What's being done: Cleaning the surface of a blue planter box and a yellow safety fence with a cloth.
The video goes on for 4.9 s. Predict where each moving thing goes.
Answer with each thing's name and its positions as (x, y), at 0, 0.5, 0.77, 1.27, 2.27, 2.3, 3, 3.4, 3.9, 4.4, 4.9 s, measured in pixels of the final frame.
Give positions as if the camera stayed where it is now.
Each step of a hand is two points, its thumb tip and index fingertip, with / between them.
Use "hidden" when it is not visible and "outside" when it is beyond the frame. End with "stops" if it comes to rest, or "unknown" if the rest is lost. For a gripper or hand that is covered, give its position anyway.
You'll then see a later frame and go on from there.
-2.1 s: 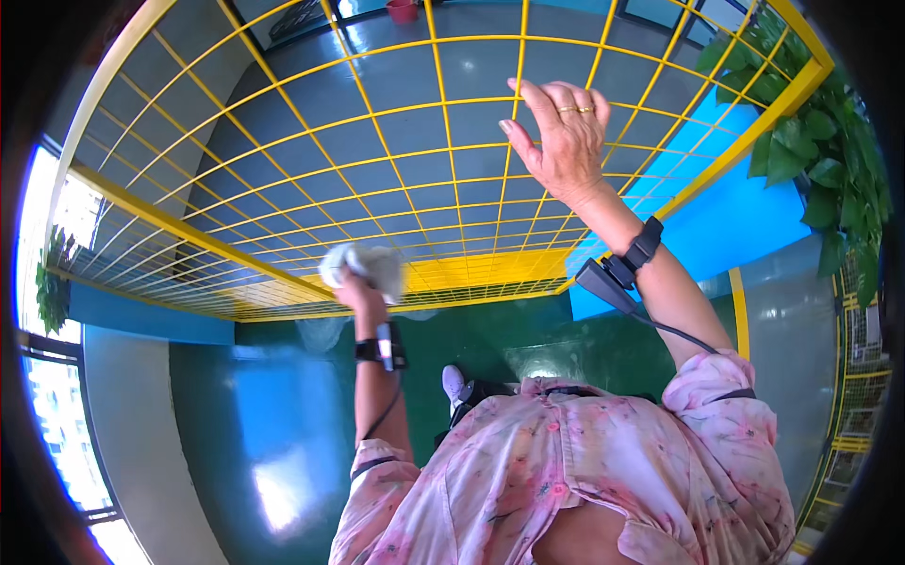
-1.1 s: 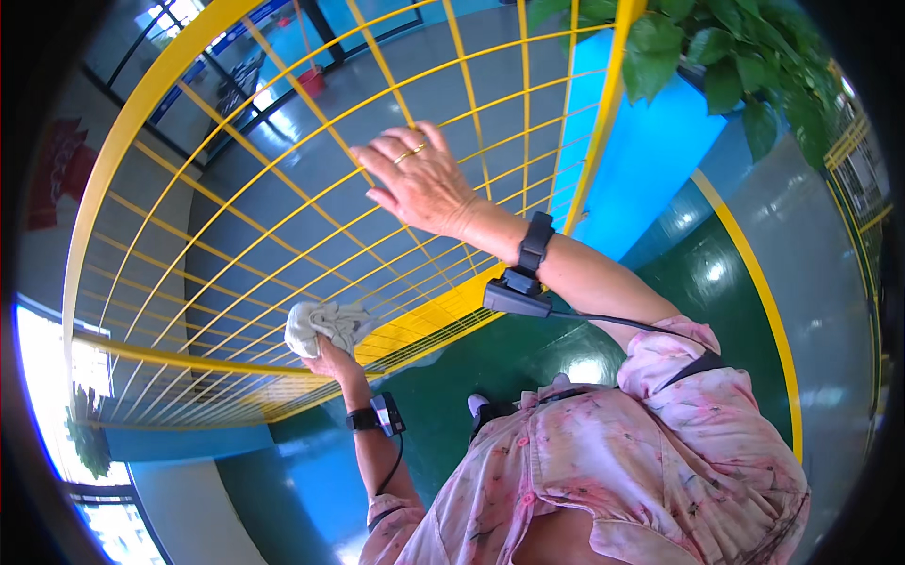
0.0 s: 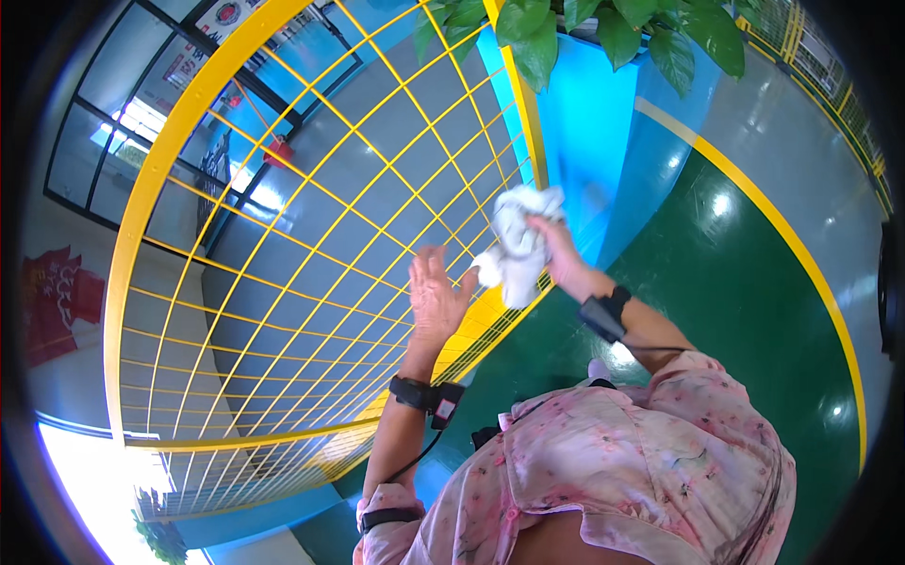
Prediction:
white cleaning cloth: (519, 243) (493, 252) (568, 176) (526, 257) (507, 286) (506, 288) (346, 423) (451, 362) (400, 406) (470, 367) (463, 404)
left hand: (473, 274)/(448, 253) (459, 277)/(454, 237) (454, 284)/(448, 242) (462, 279)/(456, 239) (530, 309)/(480, 277) (528, 310)/(476, 282) (351, 418)/(348, 432) (457, 362)/(448, 370) (410, 397)/(412, 400) (465, 367)/(466, 371) (476, 365)/(480, 367)
right hand: (529, 217)/(524, 210) (493, 259)/(497, 250) (545, 190)/(546, 175) (527, 240)/(529, 231) (507, 272)/(498, 275) (504, 276)/(495, 282) (346, 266)/(311, 263) (350, 231)/(305, 212) (328, 217)/(287, 191) unknown

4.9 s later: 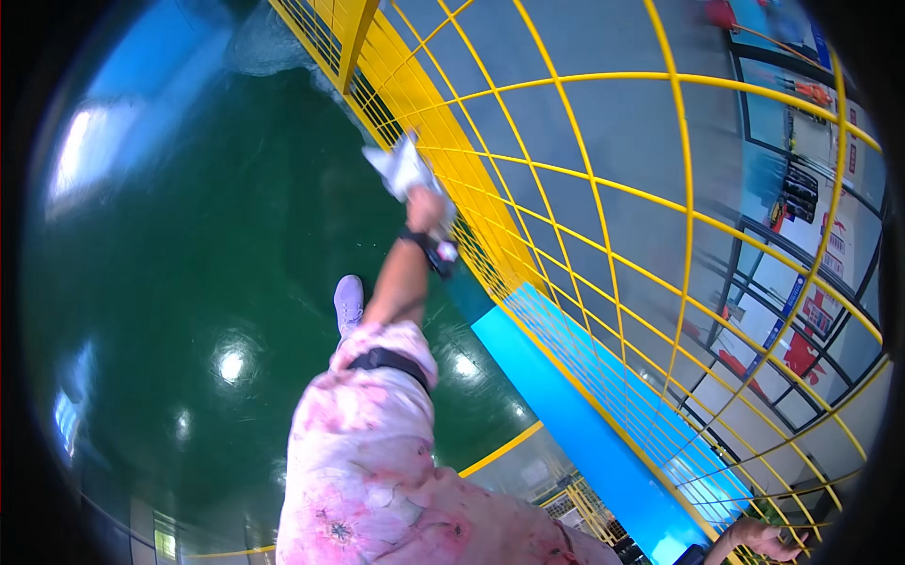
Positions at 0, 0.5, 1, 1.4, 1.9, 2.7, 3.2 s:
white cleaning cloth: (407, 172) (503, 226) (540, 294) (604, 380) (615, 421) (649, 502) (607, 461)
left hand: (467, 210)/(462, 213) (508, 237)/(495, 218) (563, 309)/(557, 302) (617, 381)/(615, 366) (619, 437)/(621, 416) (643, 515)/(656, 499) (611, 472)/(608, 459)

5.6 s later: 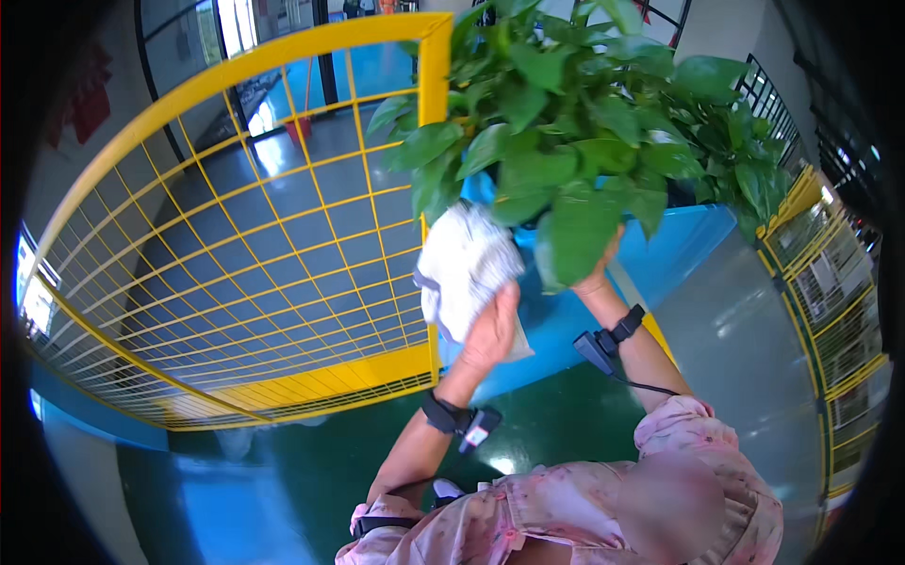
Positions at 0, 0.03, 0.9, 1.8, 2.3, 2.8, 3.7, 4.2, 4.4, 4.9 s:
white cleaning cloth: (467, 268) (464, 258) (527, 294) (652, 236) (683, 224) (713, 259) (706, 253) (700, 258) (677, 280) (652, 261)
left hand: (529, 290)/(519, 260) (518, 270)/(515, 247) (521, 322)/(530, 294) (639, 247)/(655, 231) (688, 242)/(702, 227) (690, 216)/(689, 203) (671, 208)/(655, 203) (669, 207)/(658, 202) (670, 208)/(662, 206) (677, 210)/(671, 210)
right hand: (608, 225)/(599, 205) (584, 229)/(586, 204) (618, 348)/(621, 325) (662, 379)/(668, 364) (674, 303)/(706, 270) (702, 259)/(718, 240) (698, 257)/(708, 239) (698, 249)/(706, 254) (686, 263)/(690, 267) (648, 276)/(656, 254)

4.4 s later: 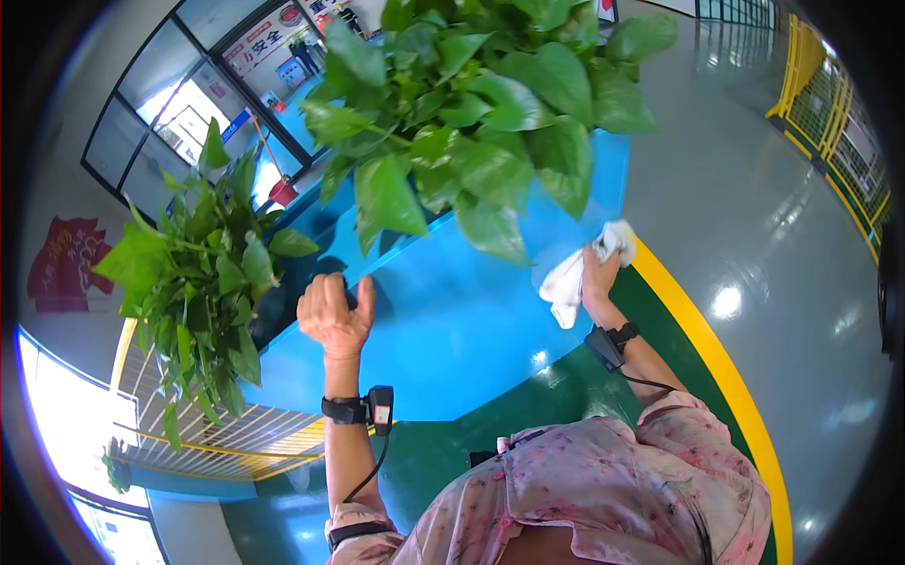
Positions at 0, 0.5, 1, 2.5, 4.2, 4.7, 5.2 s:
white cleaning cloth: (584, 268) (435, 311) (345, 339) (451, 313) (418, 399) (483, 373) (505, 370)
left hand: (365, 273)/(345, 283) (372, 272)/(356, 282) (388, 386)/(334, 362) (470, 325)/(448, 315) (410, 396)/(412, 395) (474, 383)/(480, 378) (493, 374)/(498, 366)
right hand: (587, 242)/(611, 238) (445, 325)/(427, 305) (361, 355)/(348, 322) (364, 276)/(347, 253) (359, 201)/(370, 154) (340, 198)/(347, 148) (393, 175)/(396, 133)

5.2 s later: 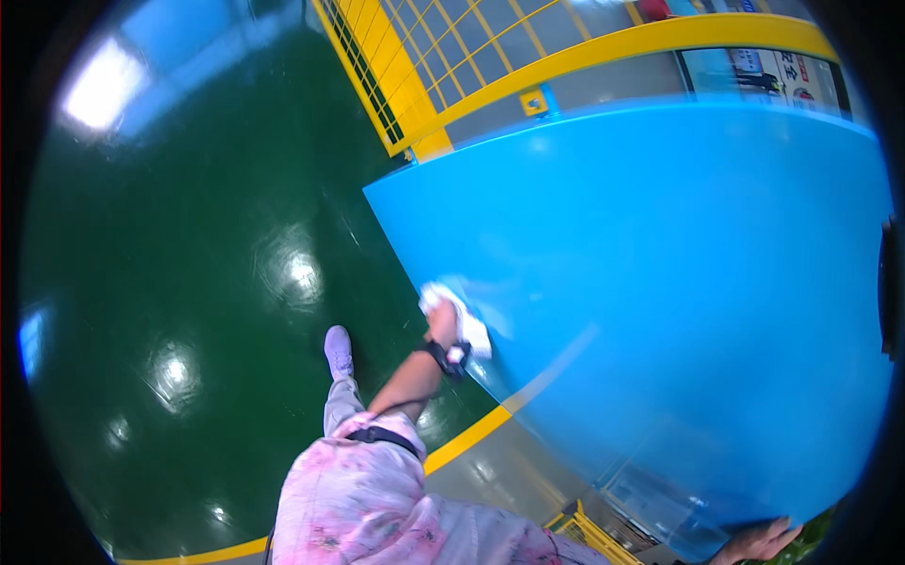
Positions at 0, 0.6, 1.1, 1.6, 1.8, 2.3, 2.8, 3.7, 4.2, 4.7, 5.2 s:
white cleaning cloth: (455, 316) (684, 421) (800, 499) (621, 538) (635, 549) (654, 507) (708, 456) (596, 491) (622, 464) (714, 491) (658, 464)
left hand: (452, 300)/(461, 303) (648, 448)/(673, 436) (767, 502)/(812, 506) (596, 551)/(628, 546) outside (679, 550)/(697, 544) (677, 551)/(697, 539) (683, 560)/(705, 547) (682, 563)/(698, 556) (678, 563)/(691, 557) (685, 558)/(696, 553)
right hand: (783, 518)/(790, 521) (758, 493)/(774, 497) outside/(621, 564) (614, 542)/(616, 524) (642, 551)/(649, 540) (673, 508)/(678, 489) (714, 464)/(715, 443) (616, 496)/(602, 473) (621, 474)/(617, 456) (697, 504)/(696, 482) (677, 470)/(667, 444)

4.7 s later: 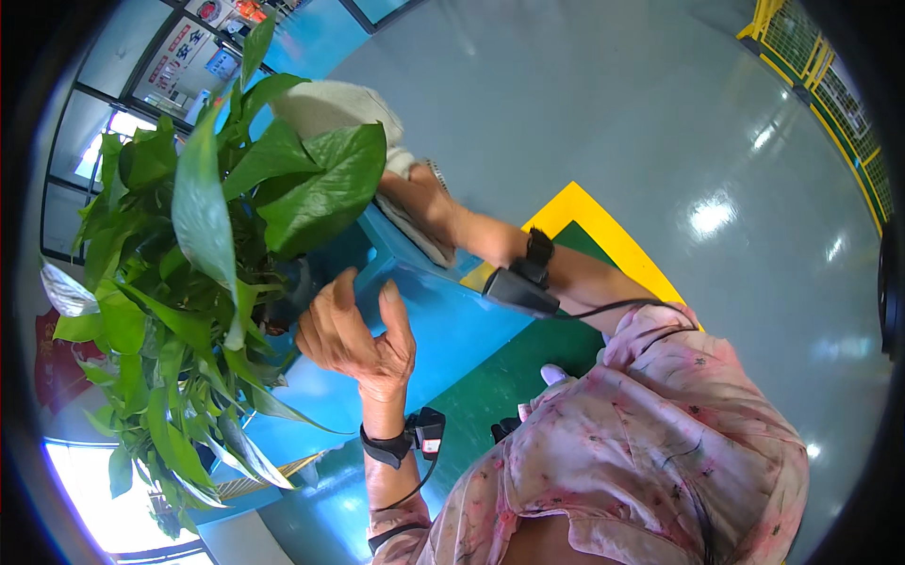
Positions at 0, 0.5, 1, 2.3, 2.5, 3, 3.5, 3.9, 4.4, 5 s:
white cleaning cloth: (371, 141) (419, 230) (434, 276) (425, 262) (451, 282) (538, 251) (395, 279) (468, 309) (470, 295) (490, 331)
left hand: (386, 277)/(357, 266) (370, 272)/(335, 289) (286, 298)/(272, 314) (310, 275)/(284, 288) (321, 281)/(286, 292) (538, 239)/(501, 210) (433, 301)/(421, 277) (491, 337)/(480, 318) (493, 309)/(481, 293) (504, 345)/(501, 344)
right hand: (388, 178)/(386, 181) (399, 215)/(403, 222) (421, 277)/(429, 274) (418, 287)/(407, 267) (426, 250)/(429, 261) (511, 212)/(497, 235) (670, 243)/(671, 245) (692, 302)/(693, 306) (654, 335)/(657, 326) (665, 326)/(664, 315)

